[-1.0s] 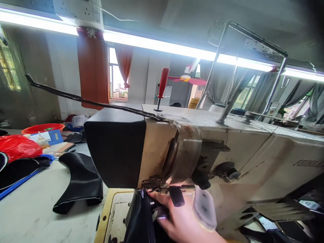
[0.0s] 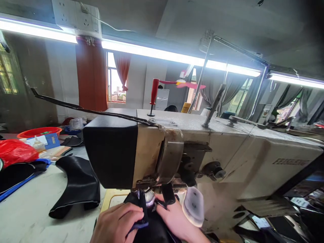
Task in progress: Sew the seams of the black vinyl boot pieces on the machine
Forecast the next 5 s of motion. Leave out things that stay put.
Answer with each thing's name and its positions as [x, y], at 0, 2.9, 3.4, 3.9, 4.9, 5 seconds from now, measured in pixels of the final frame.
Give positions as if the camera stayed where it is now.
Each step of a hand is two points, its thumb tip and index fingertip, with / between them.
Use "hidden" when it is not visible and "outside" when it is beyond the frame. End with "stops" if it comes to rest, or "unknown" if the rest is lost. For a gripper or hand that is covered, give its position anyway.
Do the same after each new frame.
black vinyl boot piece: [149, 224] [144, 227] [144, 227] [145, 228] [139, 227] [139, 226]
left hand: [127, 220]/[142, 217] [137, 189]/[140, 190] unknown

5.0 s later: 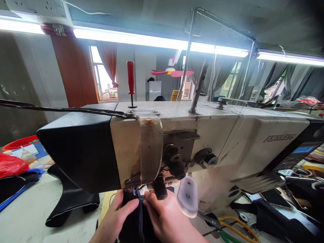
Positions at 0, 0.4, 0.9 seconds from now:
black vinyl boot piece: [137, 223] [133, 216] [134, 218]
right hand: [148, 200]/[144, 204] [148, 202]/[144, 199] [150, 200]/[143, 191]

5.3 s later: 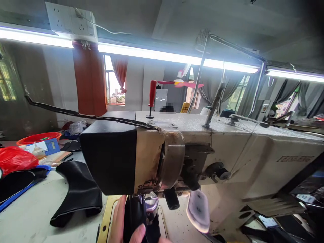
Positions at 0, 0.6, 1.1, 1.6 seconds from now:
black vinyl boot piece: [139, 219] [137, 217] [139, 228] [141, 233]
left hand: [139, 216]/[128, 193] [134, 212]/[127, 193] [127, 224]/[137, 213] [129, 219]/[144, 216]

